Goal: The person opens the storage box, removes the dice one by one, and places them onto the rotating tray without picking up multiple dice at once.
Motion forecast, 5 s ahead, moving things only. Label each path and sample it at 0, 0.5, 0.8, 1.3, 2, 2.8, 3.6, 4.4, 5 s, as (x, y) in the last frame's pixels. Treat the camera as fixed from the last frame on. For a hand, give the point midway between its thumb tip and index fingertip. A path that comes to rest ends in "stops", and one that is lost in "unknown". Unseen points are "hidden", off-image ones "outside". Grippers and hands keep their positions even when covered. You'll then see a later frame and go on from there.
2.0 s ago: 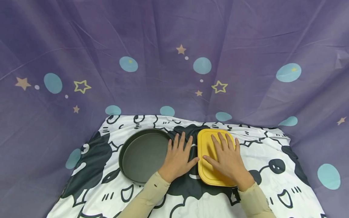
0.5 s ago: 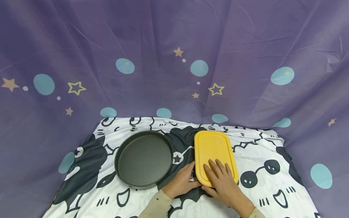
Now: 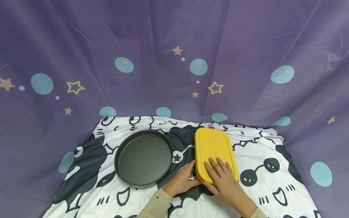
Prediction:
yellow plastic box lid: (215, 156) (234, 142) (249, 154) (253, 162) (249, 167) stops
left hand: (195, 169) (195, 169) (191, 169) (187, 165) (175, 160) (124, 155) (112, 161) stops
right hand: (200, 173) (238, 157) (267, 161) (276, 177) (259, 164) (217, 134) (199, 140) (198, 143) (196, 136)

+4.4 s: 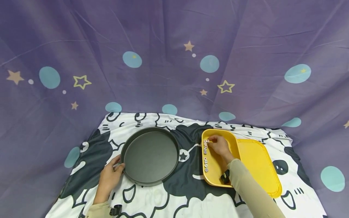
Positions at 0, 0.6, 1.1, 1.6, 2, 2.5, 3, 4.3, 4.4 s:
small white die: (206, 142) (207, 135) (188, 128) (163, 128) (150, 132) (147, 135) (149, 142) stops
right hand: (205, 142) (203, 136) (184, 130) (159, 129) (146, 133) (142, 135) (153, 131) (205, 138) (205, 139)

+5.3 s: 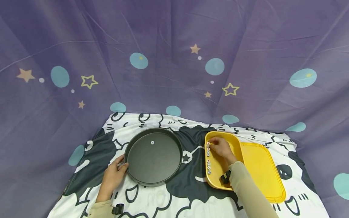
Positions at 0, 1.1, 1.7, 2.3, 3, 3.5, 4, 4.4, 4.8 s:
small white die: (208, 143) (209, 137) (196, 131) (173, 132) (152, 137) (158, 147) stops
right hand: (206, 144) (206, 138) (192, 132) (169, 133) (148, 137) (151, 135) (171, 128) (191, 130) (204, 134)

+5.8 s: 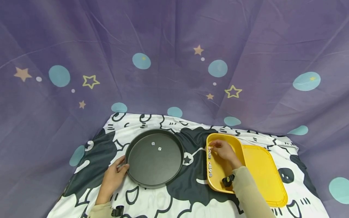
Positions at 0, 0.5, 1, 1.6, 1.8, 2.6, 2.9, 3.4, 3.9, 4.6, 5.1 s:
small white die: (209, 148) (210, 148) (210, 147) (211, 143) (212, 139) (198, 133) (188, 132) (175, 133) (162, 135) (157, 139) (154, 138)
right hand: (207, 147) (206, 148) (207, 148) (208, 144) (208, 140) (193, 134) (184, 133) (171, 134) (158, 135) (153, 138) (162, 135)

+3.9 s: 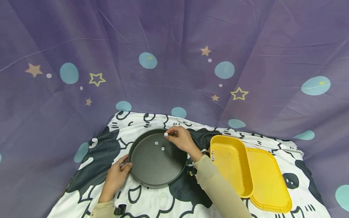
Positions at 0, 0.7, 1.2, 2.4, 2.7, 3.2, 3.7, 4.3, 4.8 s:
small white die: (166, 134) (161, 139) (158, 138) stops
small white die: (213, 153) (213, 153) (213, 153) (213, 153) (213, 153) (213, 153) (213, 151) (213, 150) (215, 146)
right hand: (162, 135) (157, 138) (166, 135) (212, 143) (212, 146) (210, 151) (210, 152) (210, 151) (211, 147)

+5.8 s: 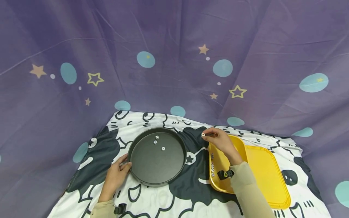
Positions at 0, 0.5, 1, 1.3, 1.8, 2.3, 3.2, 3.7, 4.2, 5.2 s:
small white die: (203, 135) (188, 133) (170, 130) (161, 132) (154, 134) (159, 158) stops
right hand: (199, 136) (184, 134) (166, 131) (157, 133) (150, 135) (157, 134) (203, 138) (211, 145) (210, 152) (208, 153)

